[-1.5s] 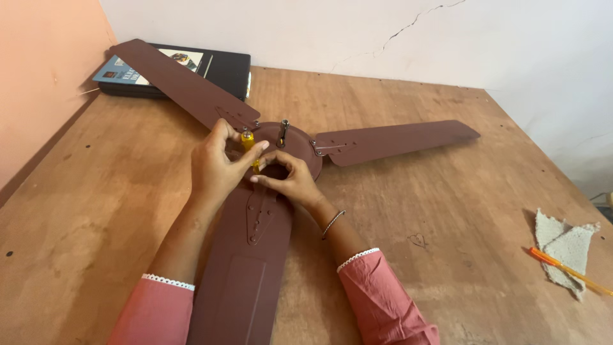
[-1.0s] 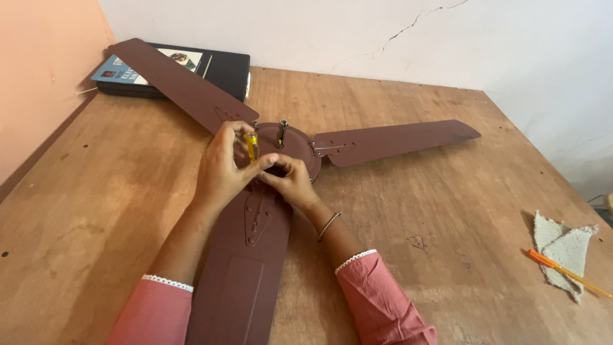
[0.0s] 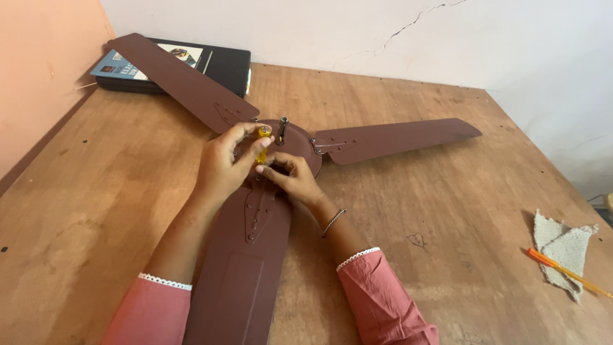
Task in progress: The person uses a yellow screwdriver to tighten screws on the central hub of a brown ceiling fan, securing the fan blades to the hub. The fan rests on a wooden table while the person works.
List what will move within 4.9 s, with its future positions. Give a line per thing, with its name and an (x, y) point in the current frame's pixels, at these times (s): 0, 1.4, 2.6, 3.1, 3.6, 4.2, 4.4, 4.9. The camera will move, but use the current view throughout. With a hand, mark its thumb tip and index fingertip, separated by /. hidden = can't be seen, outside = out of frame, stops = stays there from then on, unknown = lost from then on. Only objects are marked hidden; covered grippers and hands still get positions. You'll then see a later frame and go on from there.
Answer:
left hand: (266, 141)/(265, 128) (271, 143)/(242, 142) (268, 141)/(243, 134) (280, 143)/(255, 142) (264, 142)/(252, 109) (268, 145)/(246, 144) (272, 150)/(242, 136) (251, 148)/(257, 118)
right hand: (260, 171)/(258, 166) (257, 173)/(254, 163) (256, 170)/(258, 162) (261, 167)/(267, 158) (262, 167)/(260, 158) (253, 173)/(260, 159) (256, 171)/(264, 156) (255, 168)/(259, 158)

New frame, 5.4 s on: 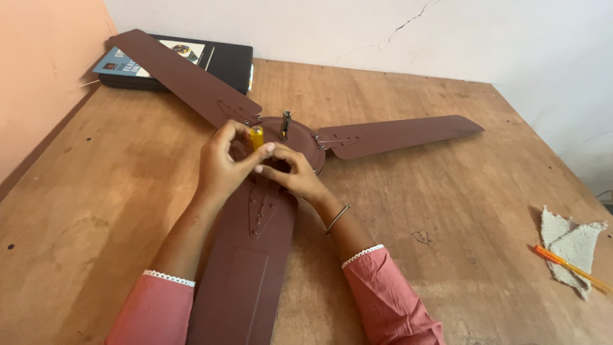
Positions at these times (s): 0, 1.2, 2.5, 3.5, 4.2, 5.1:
left hand: (271, 145)/(251, 140) (287, 160)/(274, 119) (281, 147)/(259, 138) (274, 147)/(250, 137) (271, 143)/(259, 136) (270, 145)/(257, 129)
right hand: (261, 173)/(260, 160) (268, 162)/(267, 152) (268, 165)/(269, 152) stops

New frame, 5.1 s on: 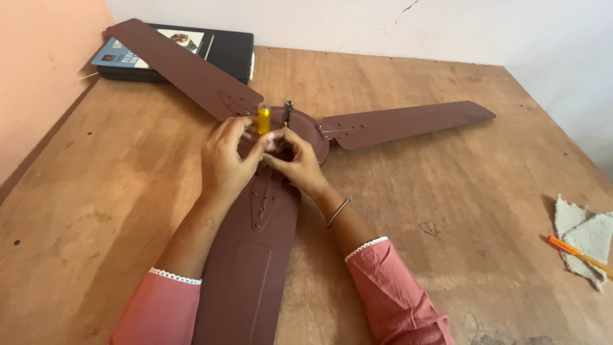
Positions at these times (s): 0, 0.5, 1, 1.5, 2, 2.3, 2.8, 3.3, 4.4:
yellow screwdriver: (263, 128) (265, 131) (256, 129) (251, 130) (246, 127) (253, 127) (254, 132) (265, 128) (251, 130)
left hand: (267, 136)/(254, 120) (274, 143)/(252, 112) (263, 136)/(251, 124) (266, 132)/(238, 114) (254, 126)/(238, 115) (259, 130)/(248, 116) (263, 137)/(258, 108) (269, 129)/(244, 117) (266, 127)/(243, 107)

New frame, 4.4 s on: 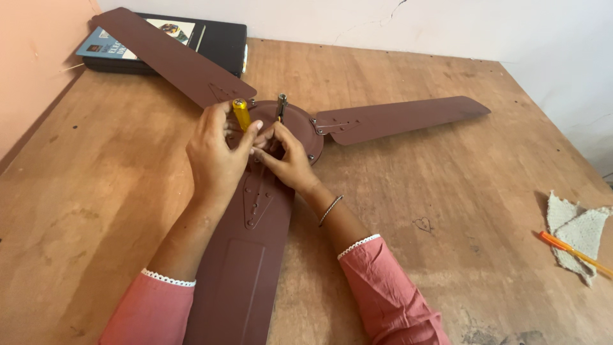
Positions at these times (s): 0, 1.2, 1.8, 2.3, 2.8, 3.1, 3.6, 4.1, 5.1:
yellow screwdriver: (245, 124) (241, 131) (256, 126) (263, 125) (255, 122) (252, 127) (245, 133) (244, 134) (238, 136)
left hand: (260, 121)/(236, 100) (256, 124)/(230, 83) (264, 123)/(243, 116) (262, 127)/(255, 113) (256, 127)/(242, 116) (264, 132)/(242, 114) (262, 127)/(237, 126) (264, 132)/(245, 101) (252, 145)/(244, 111)

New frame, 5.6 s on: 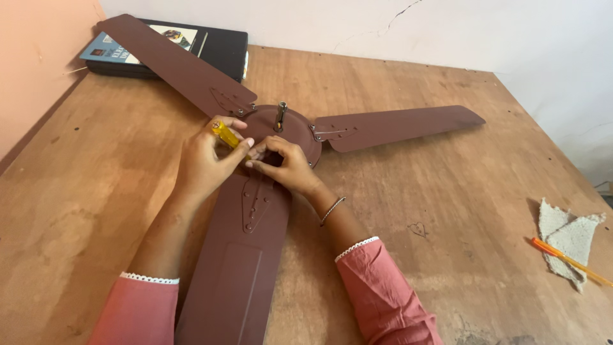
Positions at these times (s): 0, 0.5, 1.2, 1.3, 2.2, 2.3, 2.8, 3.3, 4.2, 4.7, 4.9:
yellow screwdriver: (234, 143) (250, 138) (259, 144) (259, 144) (258, 146) (263, 144) (271, 139) (273, 138) (267, 135) (269, 139) (271, 139)
left hand: (247, 143)/(240, 129) (266, 134)/(232, 94) (275, 146)/(259, 115) (275, 146)/(259, 114) (275, 146)/(257, 114) (276, 147)/(264, 109) (276, 133)/(284, 99) (282, 133)/(278, 106) (287, 133)/(255, 108) (263, 115)/(277, 96) (270, 117)/(281, 102)
right hand: (251, 167)/(253, 155) (277, 150)/(274, 146) (276, 155)/(272, 146) (275, 154)/(271, 146) (274, 154)/(269, 147) (276, 154)/(272, 145) (279, 159)/(274, 146) (283, 159)/(277, 141) (271, 163)/(269, 147) (275, 158)/(267, 150) (274, 165)/(268, 152)

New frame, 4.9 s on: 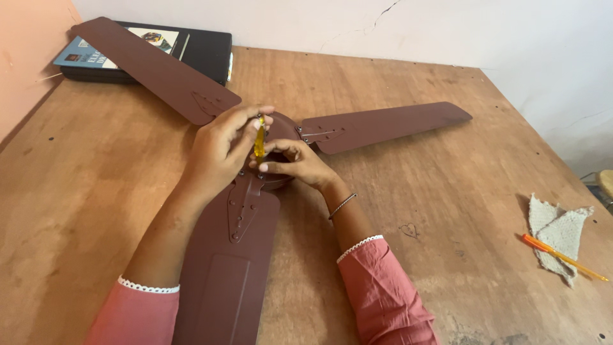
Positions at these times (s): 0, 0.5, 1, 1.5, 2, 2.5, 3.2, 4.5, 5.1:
left hand: (257, 123)/(269, 107) (275, 135)/(255, 130) (262, 129)/(271, 98) (270, 131)/(263, 120) (280, 137)/(249, 98) (266, 134)/(249, 125) (252, 128)/(255, 104) (262, 129)/(255, 94) (274, 132)/(260, 121)

